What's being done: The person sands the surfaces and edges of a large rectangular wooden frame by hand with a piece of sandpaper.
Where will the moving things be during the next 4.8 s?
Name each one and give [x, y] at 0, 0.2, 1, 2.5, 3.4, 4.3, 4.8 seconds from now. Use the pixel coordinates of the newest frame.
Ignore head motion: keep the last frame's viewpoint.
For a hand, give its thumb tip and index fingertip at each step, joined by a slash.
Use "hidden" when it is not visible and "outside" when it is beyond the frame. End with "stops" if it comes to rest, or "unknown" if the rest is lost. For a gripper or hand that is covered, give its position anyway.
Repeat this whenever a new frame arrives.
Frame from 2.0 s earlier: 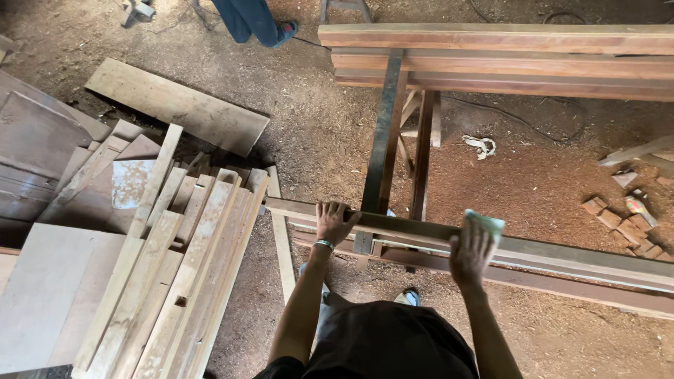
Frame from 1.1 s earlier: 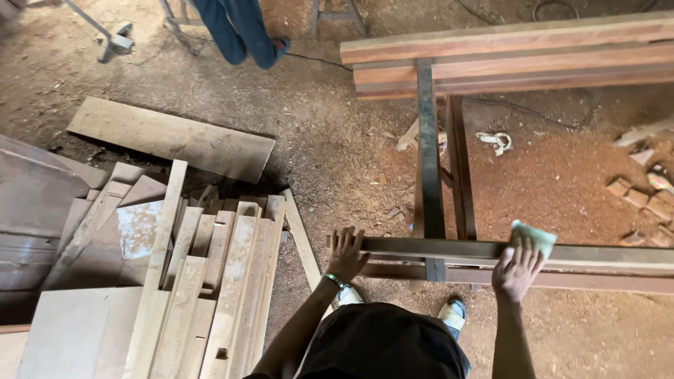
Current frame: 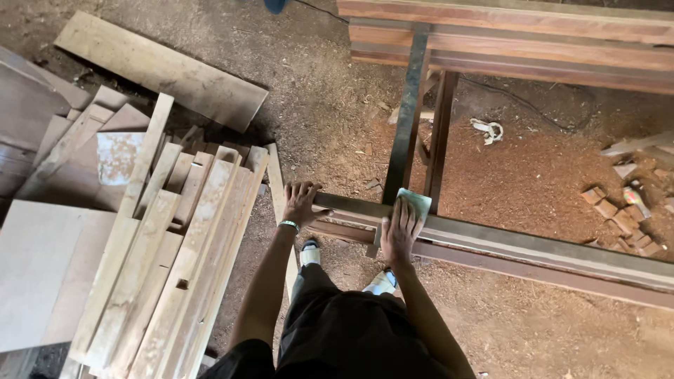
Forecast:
pale green sandpaper: [413, 204] [432, 208] [398, 203] [353, 186] [323, 185] [391, 201] [458, 220]
left hand: [333, 215]/[321, 185] [334, 213]/[321, 186] [330, 209]/[316, 179] [330, 206]/[317, 180] [322, 207]/[312, 178] [329, 212]/[313, 187] [385, 224]/[378, 196]
right hand: [387, 219]/[401, 200] [421, 224]/[416, 202] [382, 220]/[385, 198] [335, 208]/[341, 185] [309, 209]/[311, 188] [368, 209]/[382, 195] [442, 222]/[450, 209]

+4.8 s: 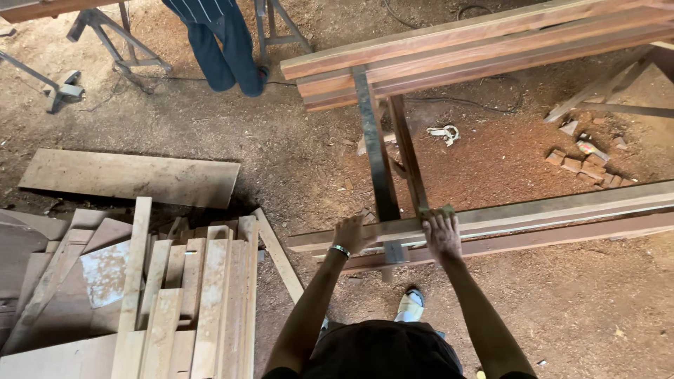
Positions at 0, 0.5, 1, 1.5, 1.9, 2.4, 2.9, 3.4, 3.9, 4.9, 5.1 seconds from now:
pale green sandpaper: [438, 215] [410, 214] [428, 206] [460, 207] [442, 209] [523, 200] [480, 208] [456, 210] [488, 204] [482, 201] [534, 190]
left hand: [377, 240]/[363, 216] [374, 239]/[364, 222] [377, 234]/[366, 219] [380, 235]/[370, 218] [426, 233]/[411, 204] [434, 236]/[416, 211] [431, 232]/[409, 213] [437, 233]/[419, 215] [437, 233]/[420, 216] [429, 233]/[412, 214] [430, 230]/[414, 212]
right hand: [426, 221]/[428, 208] [407, 224]/[400, 207] [409, 222]/[412, 200] [446, 227]/[447, 205] [426, 226]/[429, 204] [495, 219]/[506, 195] [460, 233]/[469, 207] [439, 214]/[437, 213] [473, 205]/[470, 194] [472, 221]/[467, 203] [522, 208]/[517, 189]

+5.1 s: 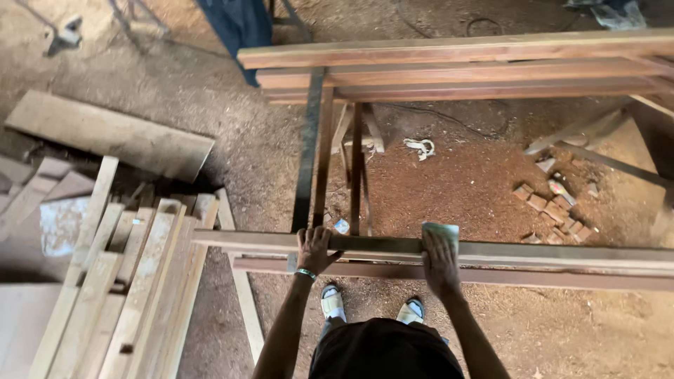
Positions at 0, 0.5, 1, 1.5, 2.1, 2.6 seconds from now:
pale green sandpaper: [440, 235] [468, 233] [465, 238] [460, 238] [406, 248] [405, 239]
left hand: [342, 254]/[330, 233] [388, 259]/[368, 234] [391, 260]/[372, 233] [395, 263]/[376, 234] [374, 267]/[357, 236] [367, 262]/[357, 234]
right hand: [425, 251]/[426, 231] [450, 244]/[454, 224] [444, 241]/[449, 227] [434, 244]/[442, 228] [384, 251]/[386, 235] [382, 255]/[393, 235]

